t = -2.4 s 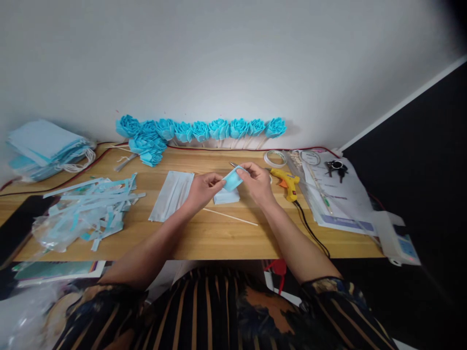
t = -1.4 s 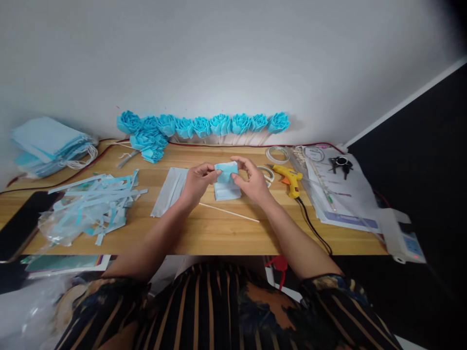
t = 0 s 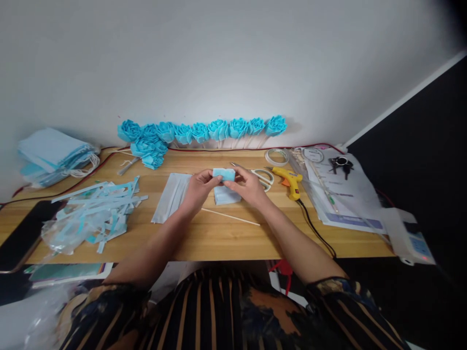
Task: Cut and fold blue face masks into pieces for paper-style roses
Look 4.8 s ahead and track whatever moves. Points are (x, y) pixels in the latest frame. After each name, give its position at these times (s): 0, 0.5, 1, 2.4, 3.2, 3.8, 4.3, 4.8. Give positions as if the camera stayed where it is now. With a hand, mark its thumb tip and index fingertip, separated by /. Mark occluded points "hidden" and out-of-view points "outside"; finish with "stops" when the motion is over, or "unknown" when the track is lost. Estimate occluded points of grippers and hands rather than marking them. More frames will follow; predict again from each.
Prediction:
bunch of cut blue and white mask pieces: (224, 175) (227, 177) (224, 185) (218, 171) stops
left hand: (225, 177)/(220, 179) (227, 179)/(222, 183) (231, 186)/(229, 190) (217, 172)/(213, 171) (217, 171)/(215, 172) (220, 172)/(219, 172) (225, 177)/(224, 177) (220, 173)/(219, 172)
right hand: (225, 181)/(225, 174) (229, 178)/(229, 167) (226, 181)/(224, 184) (222, 185)/(217, 173) (221, 187)/(217, 171) (221, 187)/(217, 171) (225, 182)/(226, 177) (232, 178)/(232, 180)

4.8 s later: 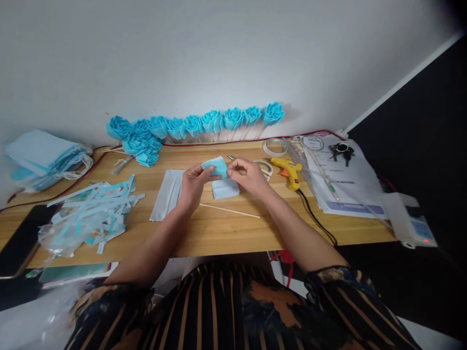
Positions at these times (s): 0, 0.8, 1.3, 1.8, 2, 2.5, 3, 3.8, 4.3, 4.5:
bunch of cut blue and white mask pieces: (216, 167) (220, 176) (217, 168) (218, 167) (217, 167) (217, 169) (219, 171) (217, 170) (199, 159) (192, 156)
white-handled scissors: (254, 165) (254, 165) (254, 165) (254, 165) (254, 165) (254, 165) (254, 165) (254, 165) (244, 166) (248, 162)
left hand: (216, 166)/(215, 166) (223, 178)/(225, 182) (221, 171)/(222, 172) (221, 170)/(222, 167) (220, 169)/(222, 166) (223, 173)/(222, 173) unknown
right hand: (229, 171)/(229, 173) (222, 174)/(221, 176) (223, 174)/(223, 153) (229, 171)/(225, 150) (230, 171)/(226, 151) (227, 173)/(223, 153) (231, 170)/(226, 152) (239, 159)/(236, 161) (254, 173)/(253, 159) (245, 165)/(245, 156)

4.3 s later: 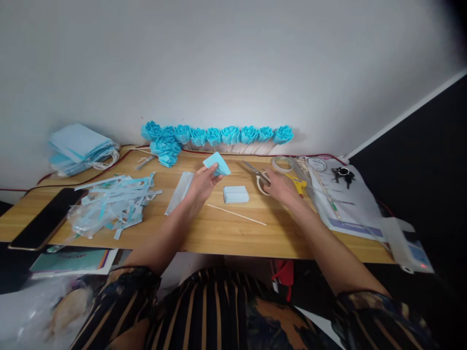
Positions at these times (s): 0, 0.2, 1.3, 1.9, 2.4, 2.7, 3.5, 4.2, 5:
white-handled scissors: (258, 175) (266, 170) (242, 184) (241, 178) (243, 176) (247, 178) (250, 181) (246, 181) (243, 182)
right hand: (263, 184)/(263, 171) (258, 175)/(257, 167) (246, 185)/(229, 191) (250, 178)/(233, 187) (250, 176)/(235, 186) (250, 176)/(236, 187) (249, 175)/(238, 188) (247, 177)/(233, 187) (247, 181)/(235, 190)

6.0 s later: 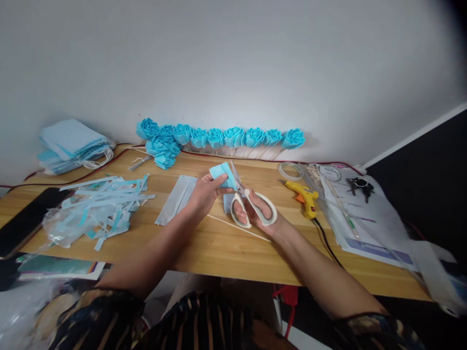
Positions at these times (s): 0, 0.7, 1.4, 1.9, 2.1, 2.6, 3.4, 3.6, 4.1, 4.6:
bunch of cut blue and white mask pieces: (223, 175) (225, 176) (225, 174) (224, 175) (225, 176) (229, 180) (227, 180) (227, 179) (228, 180) (233, 185)
white-handled scissors: (244, 194) (246, 194) (246, 193) (247, 194) (246, 194) (250, 191) (255, 186) (261, 177) (262, 185) (263, 189)
left hand: (229, 174)/(228, 174) (230, 174)/(229, 175) (230, 173)/(228, 174) (229, 172)/(228, 174) (232, 176)/(231, 177) (235, 180)/(235, 182) (233, 179)/(231, 179) (232, 178)/(230, 177) (232, 177)/(231, 177) (240, 183)/(238, 183)
right hand: (247, 190)/(234, 192) (250, 189)/(236, 188) (252, 190)/(234, 184) (253, 188)/(237, 194) (251, 187)/(236, 194) (257, 186)/(243, 197) (262, 184)/(246, 183) (257, 182)/(258, 172) (262, 178)/(258, 177) (239, 176)/(239, 177)

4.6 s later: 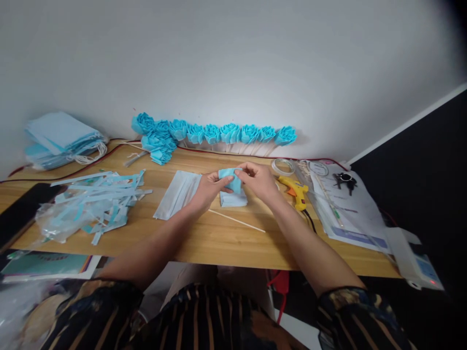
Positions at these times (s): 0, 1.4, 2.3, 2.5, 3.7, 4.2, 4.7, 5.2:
bunch of cut blue and white mask pieces: (230, 179) (233, 170) (238, 177) (231, 180) (235, 182) (235, 181) (235, 183) (235, 186)
right hand: (235, 170)/(235, 172) (238, 177)/(235, 177) (249, 168)/(249, 170) (260, 165)/(258, 165) (241, 174)/(241, 177) (242, 172)/(240, 168) (241, 175)/(238, 176) (238, 177)/(237, 177)

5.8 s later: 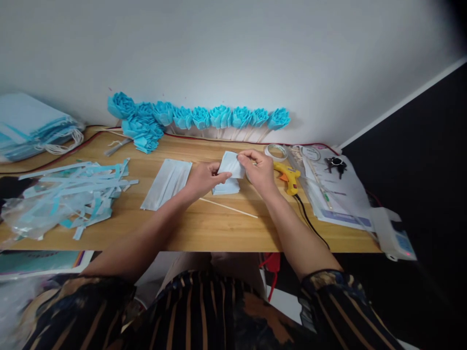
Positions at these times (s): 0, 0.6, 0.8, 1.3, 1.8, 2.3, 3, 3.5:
bunch of cut blue and white mask pieces: (231, 165) (230, 172) (226, 176) (227, 170) (219, 160) (225, 167) (244, 156) (229, 179)
left hand: (231, 174)/(223, 180) (227, 162)/(224, 164) (227, 165)/(222, 168) (223, 164)/(220, 168) (214, 154)/(210, 160) (221, 159)/(217, 165) (227, 185)/(228, 188) (222, 210)/(224, 197)
right hand: (239, 156)/(236, 159) (232, 162)/(229, 166) (227, 166)/(225, 169) (225, 167)/(224, 158) (235, 158)/(231, 148) (231, 159)/(233, 166) (250, 149)/(255, 158) (232, 172)/(238, 179)

